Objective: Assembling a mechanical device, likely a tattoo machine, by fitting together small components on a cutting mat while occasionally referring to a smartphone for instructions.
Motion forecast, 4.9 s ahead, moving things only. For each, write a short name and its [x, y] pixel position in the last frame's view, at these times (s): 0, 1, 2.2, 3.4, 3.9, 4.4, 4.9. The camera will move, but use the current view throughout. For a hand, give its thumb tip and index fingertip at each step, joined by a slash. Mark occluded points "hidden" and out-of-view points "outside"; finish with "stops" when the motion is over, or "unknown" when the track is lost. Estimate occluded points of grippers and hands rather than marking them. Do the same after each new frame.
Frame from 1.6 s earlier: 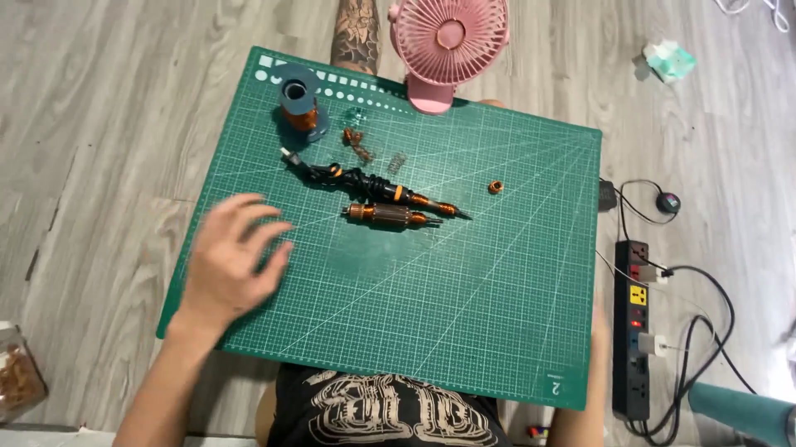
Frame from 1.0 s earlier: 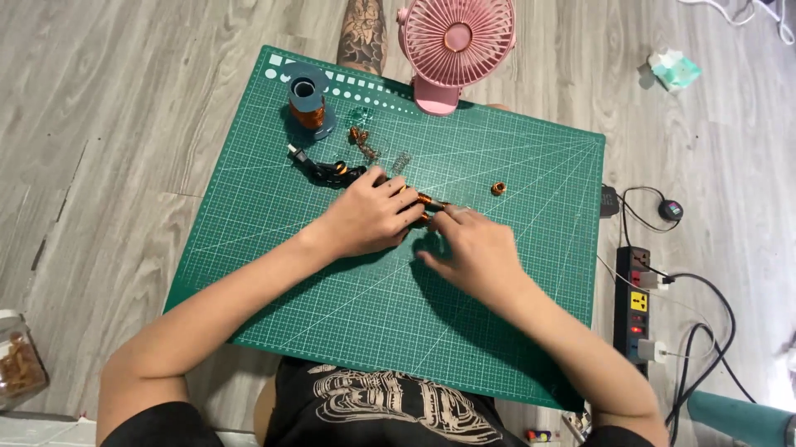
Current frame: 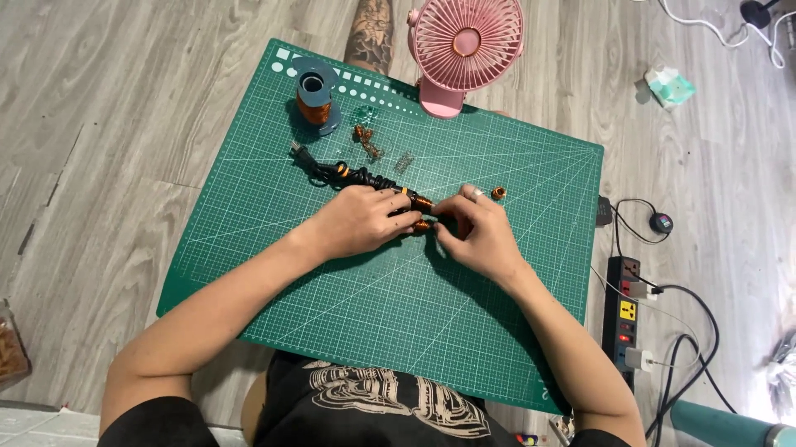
copper-wound motor armature: [398, 223] [402, 226] [395, 235] [398, 217] [398, 207] [370, 199] [347, 180]
left hand: [411, 225]/[413, 217] [420, 235]/[431, 212] [423, 243]/[423, 234] [420, 214]/[424, 209] [408, 200]/[414, 203] [352, 161]/[369, 167] [317, 133]/[338, 141]
right hand: [438, 225]/[437, 213] [436, 228]/[436, 217] [431, 223]/[430, 217] [428, 243]/[422, 235] [415, 251]/[415, 247] [397, 271]/[401, 269] [479, 235]/[468, 255]

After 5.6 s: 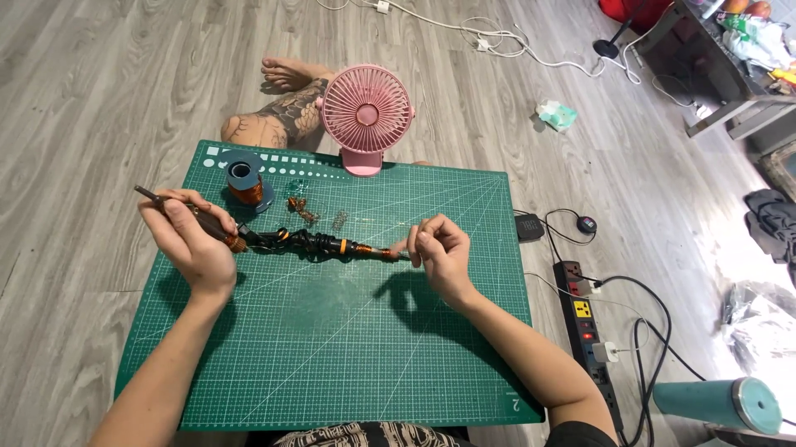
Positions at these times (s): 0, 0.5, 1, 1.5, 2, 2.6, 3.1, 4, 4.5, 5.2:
copper-wound motor armature: [205, 221] [160, 215] [132, 195] [103, 205] [98, 208] [114, 198] [132, 198] [340, 275] [336, 267] [355, 293]
left hand: [168, 199]/[182, 195] [107, 197]/[133, 195] [131, 180]/[136, 180] [44, 189]/[72, 183] [57, 196]/[72, 191] [105, 174]/[121, 182] [128, 173]/[132, 174] [353, 266]/[355, 264] [350, 256]/[354, 251] [370, 289]/[371, 275]
right hand: [419, 234]/[426, 243] [368, 288]/[373, 295] [439, 208]/[449, 226] [388, 250]/[393, 261] [411, 230]/[413, 240] [451, 198]/[474, 170] [447, 203]/[464, 175] [369, 280]/[363, 256] [377, 271]/[363, 271] [383, 258]/[376, 264]

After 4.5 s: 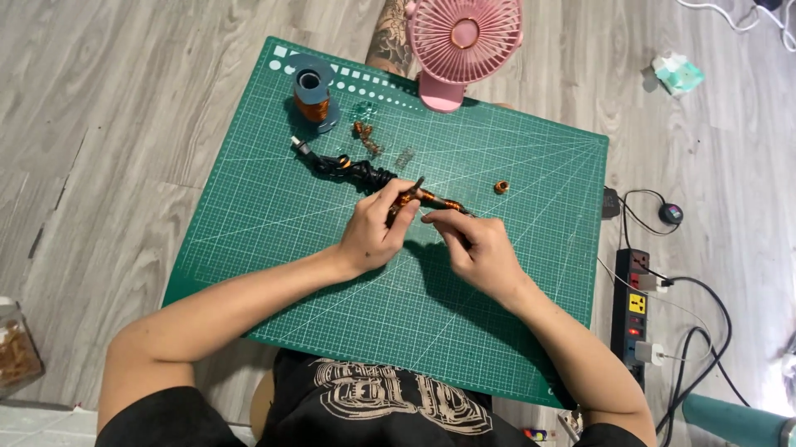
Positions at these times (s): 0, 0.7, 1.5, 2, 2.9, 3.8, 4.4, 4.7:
copper-wound motor armature: [396, 211] [409, 242] [404, 228] [407, 237] [408, 244] [410, 225] [410, 236] [409, 237]
left hand: [414, 202]/[419, 197] [426, 241]/[430, 226] [422, 228]/[423, 210] [424, 234]/[432, 220] [435, 246]/[425, 232] [428, 230]/[428, 210] [430, 247]/[427, 221] [433, 246]/[423, 227]
right hand: [440, 224]/[424, 221] [448, 211]/[441, 216] [438, 224]/[428, 219] [446, 213]/[441, 211] [440, 213]/[441, 212] [446, 222]/[439, 227] [445, 225]/[437, 229] [441, 231]/[433, 231]

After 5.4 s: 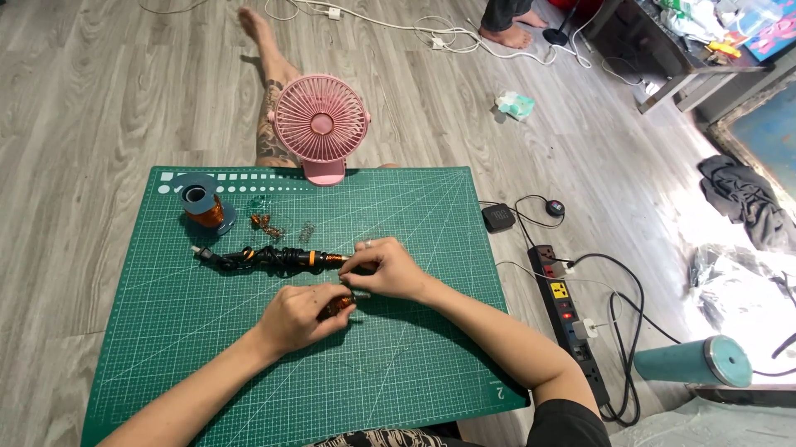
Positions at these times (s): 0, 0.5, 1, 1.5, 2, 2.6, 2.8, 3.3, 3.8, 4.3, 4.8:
copper-wound motor armature: [326, 309] [316, 290] [322, 299] [322, 303] [320, 295] [316, 292] [311, 282] [322, 297] [306, 284] [316, 289] [314, 292]
left hand: [349, 308]/[344, 296] [338, 280]/[333, 271] [341, 290]/[338, 281] [347, 295]/[341, 281] [339, 284]/[336, 274] [338, 285]/[333, 276] [332, 275]/[326, 263] [340, 294]/[332, 280] [331, 281]/[327, 269] [337, 284]/[327, 273] [333, 288]/[333, 273]

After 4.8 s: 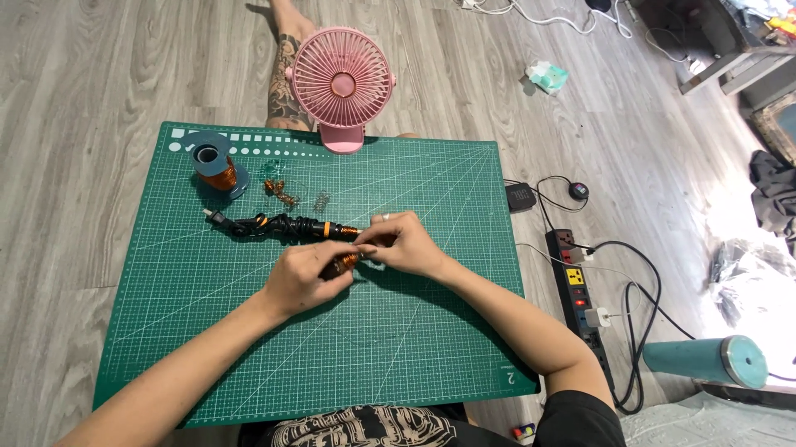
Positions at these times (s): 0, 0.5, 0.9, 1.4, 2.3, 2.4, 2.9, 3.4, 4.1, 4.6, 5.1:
copper-wound motor armature: [333, 267] [334, 269] [339, 273] [333, 262] [331, 257] [334, 264] [335, 272] [338, 270] [325, 250] [334, 275] [324, 259]
left hand: [353, 264]/[354, 249] [353, 264]/[349, 250] [357, 275]/[356, 255] [354, 261]/[343, 248] [349, 253]/[345, 238] [352, 262]/[347, 247] [359, 274]/[356, 254] [359, 269]/[352, 253] [350, 250]/[340, 235] [359, 273]/[349, 263] [355, 258]/[349, 247]

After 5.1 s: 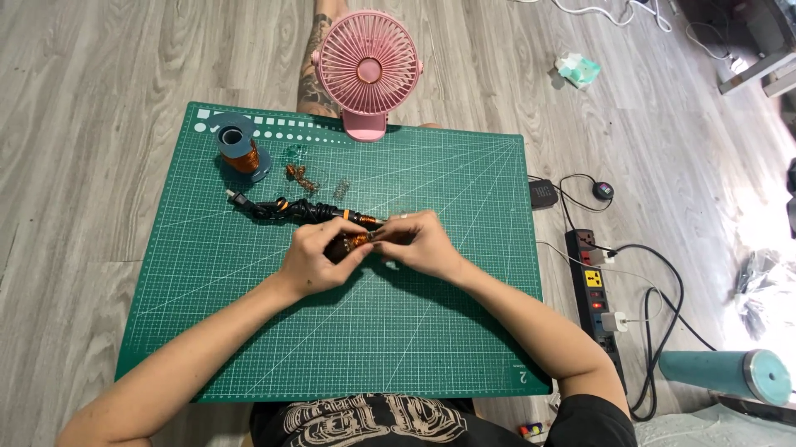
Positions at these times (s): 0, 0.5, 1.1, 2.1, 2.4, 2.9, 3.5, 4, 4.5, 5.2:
copper-wound motor armature: [340, 247] [344, 235] [353, 238] [344, 234] [348, 233] [353, 241] [360, 246] [362, 247] [357, 247] [358, 258]
left hand: [371, 248]/[365, 236] [371, 236]/[366, 225] [381, 235]/[373, 224] [376, 227]/[367, 221] [373, 225]/[364, 218] [365, 242]/[381, 218] [376, 248]/[382, 220] [378, 244]/[382, 213] [369, 248]/[379, 221] [373, 266]/[381, 268]
right hand: [375, 249]/[372, 243] [517, 232]/[515, 219] [560, 240]/[582, 228] [381, 238]/[380, 230] [375, 244]/[374, 234] [387, 238]/[385, 233] [377, 245]/[382, 230] [382, 242]/[379, 223] [383, 242]/[375, 227] [385, 265]/[383, 271]

